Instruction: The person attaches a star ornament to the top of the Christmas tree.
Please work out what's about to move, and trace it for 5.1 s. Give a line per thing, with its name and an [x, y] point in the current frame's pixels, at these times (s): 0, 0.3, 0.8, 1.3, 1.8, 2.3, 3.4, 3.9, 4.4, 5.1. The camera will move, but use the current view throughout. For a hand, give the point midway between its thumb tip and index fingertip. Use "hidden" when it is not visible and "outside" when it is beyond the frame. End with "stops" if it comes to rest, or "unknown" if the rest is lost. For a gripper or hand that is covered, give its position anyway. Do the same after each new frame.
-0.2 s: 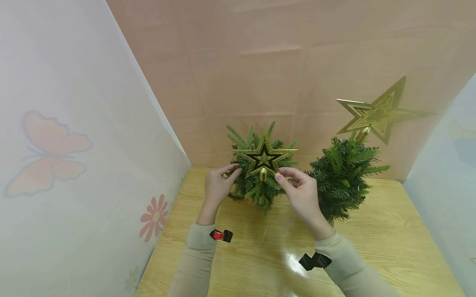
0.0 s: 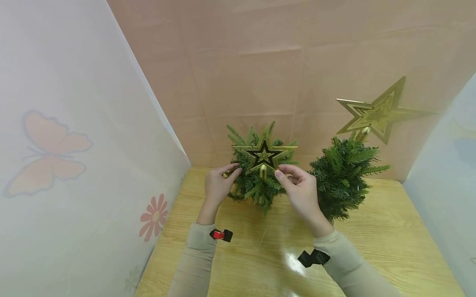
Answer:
small gold star tree topper: [264, 154] [263, 151] [262, 141] [262, 133] [266, 127] [268, 120] [269, 113] [266, 115] [264, 117] [262, 122]
right hand: [280, 171] [279, 167] [277, 158] [276, 149] [279, 144] [280, 137] [281, 129] [279, 130] [279, 131] [277, 133]

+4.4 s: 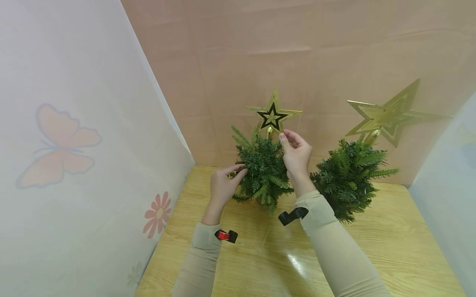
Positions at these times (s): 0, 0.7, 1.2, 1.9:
small gold star tree topper: [271, 117] [269, 122] [267, 124] [267, 127]

